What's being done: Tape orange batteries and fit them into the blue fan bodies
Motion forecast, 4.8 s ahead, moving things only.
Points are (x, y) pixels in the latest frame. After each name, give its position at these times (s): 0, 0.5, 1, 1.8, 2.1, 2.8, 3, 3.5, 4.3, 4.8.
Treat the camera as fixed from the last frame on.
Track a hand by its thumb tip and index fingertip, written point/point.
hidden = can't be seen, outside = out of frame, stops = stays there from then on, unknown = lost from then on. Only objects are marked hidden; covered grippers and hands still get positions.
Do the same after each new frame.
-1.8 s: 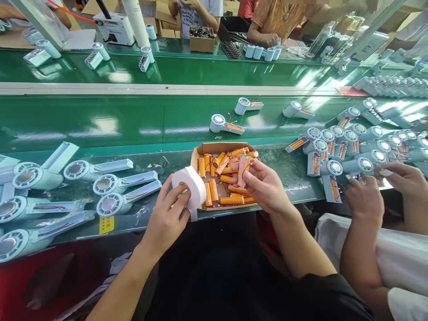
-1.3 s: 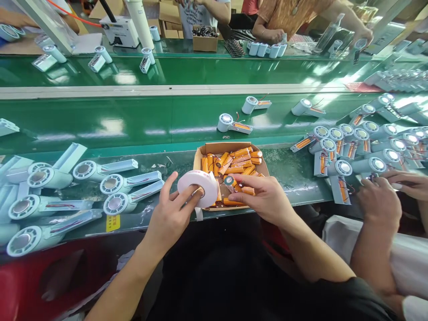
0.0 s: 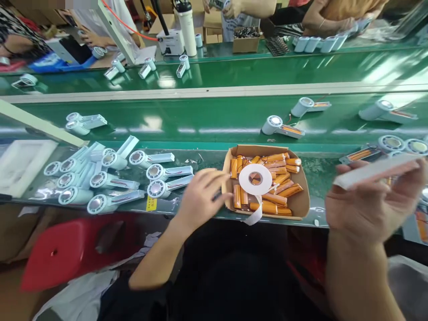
white tape roll: (255, 179) (255, 179) (255, 179) (255, 179) (255, 179) (230, 166) (217, 176) (230, 182) (242, 193) (261, 200)
orange battery: (378, 174) (353, 170) (239, 112) (228, 129) (234, 129) (259, 129) stops
orange battery: hidden hidden hidden hidden hidden hidden (261, 193) (285, 177) (279, 189) (307, 178)
light blue fan body: (166, 172) (192, 160) (222, 128) (225, 127) (259, 120) stops
left hand: (228, 191)/(230, 175) (181, 163)/(199, 159) (218, 132)/(221, 131) (229, 121)/(229, 122) (248, 139)/(248, 136) (222, 179)/(234, 178) (208, 190)/(218, 192) (220, 192)/(230, 190) (228, 195)/(243, 198) (258, 217)/(269, 213)
right hand: (369, 170)/(418, 157) (351, 164)/(370, 151) (241, 116)/(246, 111) (225, 136)/(228, 132) (258, 122)/(252, 119) (236, 263)/(248, 264) (250, 199)/(252, 196) (282, 167)/(269, 171) (263, 196)/(270, 195) (308, 173)/(306, 164)

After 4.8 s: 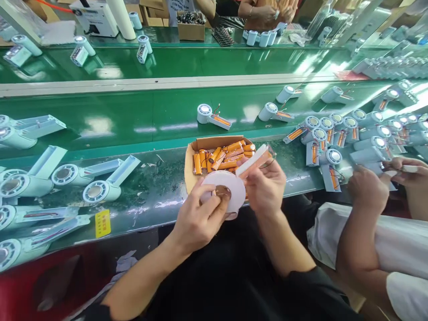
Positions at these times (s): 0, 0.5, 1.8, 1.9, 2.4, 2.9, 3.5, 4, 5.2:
white tape roll: (223, 192) (216, 169) stops
orange battery: (256, 163) (300, 164) (191, 122) (194, 122) (201, 117) (212, 112) (189, 156) (204, 150) (231, 112)
light blue fan body: (110, 185) (115, 179) (188, 127) (190, 126) (196, 123) (196, 121) (196, 112) (196, 112) (218, 119)
left hand: (223, 209)/(231, 204) (138, 179)/(137, 171) (191, 121)/(187, 119) (192, 121)/(188, 119) (193, 117)/(193, 120) (204, 110)/(207, 108) (187, 160)/(191, 131) (211, 162)/(192, 120) (220, 119)/(221, 121)
right hand: (255, 159)/(254, 151) (292, 167)/(321, 163) (193, 128)/(189, 124) (195, 127)/(192, 121) (202, 122)/(194, 115) (209, 114)/(206, 98) (217, 165)/(215, 136) (205, 173)/(195, 134) (231, 114)/(226, 108)

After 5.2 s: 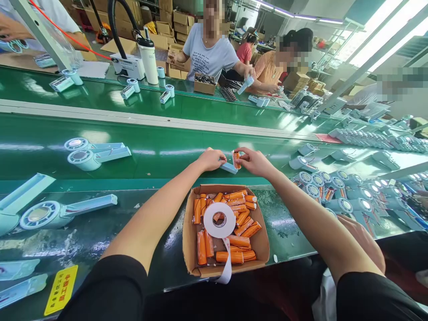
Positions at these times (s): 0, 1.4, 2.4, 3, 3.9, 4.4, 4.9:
white tape roll: (219, 219) (220, 213) (183, 246) (203, 265) (226, 254) (218, 227) (218, 227)
orange battery: (237, 160) (273, 173) stops
orange battery: hidden hidden (222, 235) (248, 257) (268, 238) (290, 219) (208, 165)
light blue fan body: (225, 165) (264, 168) stops
light blue fan body: (94, 158) (94, 158) (94, 158) (94, 158) (94, 158) (157, 161) (168, 176)
left hand: (225, 162)/(225, 164) (207, 219)/(217, 219) (179, 267)/(187, 255) (183, 278)/(202, 275) (224, 278)/(232, 275) (165, 165)/(166, 159) (179, 174)/(181, 176)
right hand: (237, 161)/(232, 155) (270, 216)/(262, 224) (211, 239)/(207, 221) (238, 248)/(238, 231) (263, 228)/(265, 213) (278, 224)/(303, 210) (208, 163)/(213, 156)

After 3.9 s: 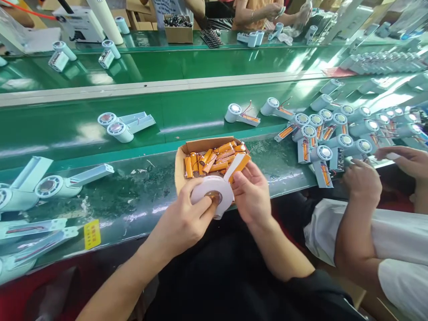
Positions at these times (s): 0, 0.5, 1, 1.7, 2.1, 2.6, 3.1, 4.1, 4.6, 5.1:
white tape roll: (213, 195) (205, 177) (205, 177) (205, 177) (205, 177) (208, 174) (171, 175) (174, 197) (191, 203) (181, 193)
orange battery: (237, 168) (257, 146) (171, 115) (170, 131) (185, 126) (203, 121) (206, 118) stops
orange battery: hidden hidden hidden hidden hidden hidden (209, 163) (214, 168) (217, 180) (222, 174)
light blue fan body: (128, 129) (133, 125) (154, 138) (163, 135) (176, 127) (192, 119) stops
left hand: (212, 212)/(218, 209) (148, 134)/(148, 128) (166, 141)/(169, 143) (168, 127)/(173, 133) (176, 131)/(179, 133) (201, 190)/(205, 182) (174, 194)/(176, 184) (164, 211)/(178, 204) (177, 213)/(192, 204) (180, 205)/(187, 198)
right hand: (241, 166)/(245, 155) (254, 160)/(278, 141) (184, 118)/(189, 111) (183, 139)/(176, 136) (189, 134)/(185, 135) (202, 124)/(206, 124) (196, 131)/(192, 157) (213, 176)/(218, 155) (212, 175)/(210, 181) (217, 178)/(222, 173)

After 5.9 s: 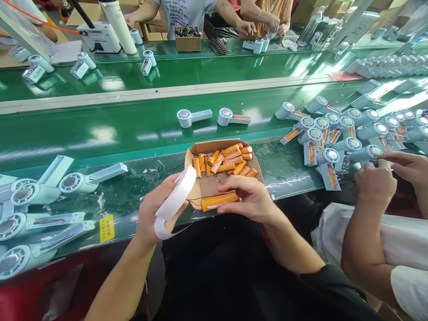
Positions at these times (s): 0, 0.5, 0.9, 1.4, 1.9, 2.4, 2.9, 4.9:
white tape roll: (177, 194) (172, 199) (166, 194) (159, 188) (179, 198) (196, 207) (200, 195) (220, 175)
orange battery: (220, 201) (214, 203) (211, 204) (209, 199) (222, 189) (218, 187) (216, 184) hidden
light blue fan body: (191, 117) (191, 117) (191, 117) (191, 117) (191, 117) (191, 117) (191, 117) (206, 126)
right hand: (217, 216)/(216, 195) (215, 200)/(207, 198) (219, 206)/(206, 200) (206, 211)/(199, 197) (223, 209)/(206, 188) (225, 202)/(214, 184) (219, 199)/(214, 188) unknown

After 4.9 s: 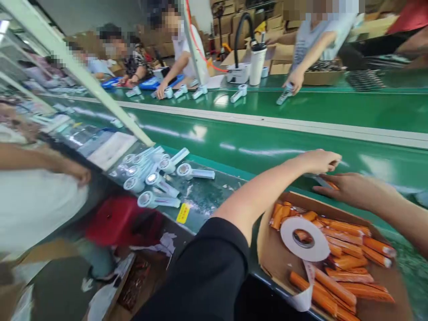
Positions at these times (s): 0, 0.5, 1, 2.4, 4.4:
white tape roll: (304, 238) (299, 226) (293, 223) (276, 248) (303, 243)
orange battery: hidden (377, 198) outside outside hidden
orange battery: hidden hidden hidden (338, 279) (310, 165)
light blue fan body: (321, 177) (353, 182) (412, 210) stops
light blue fan body: (193, 172) (193, 172) (193, 172) (193, 172) (268, 167)
left hand: (331, 162)/(319, 172) (283, 244)/(294, 239) (280, 241)/(303, 239) (259, 248)/(280, 262) (264, 166)/(264, 168)

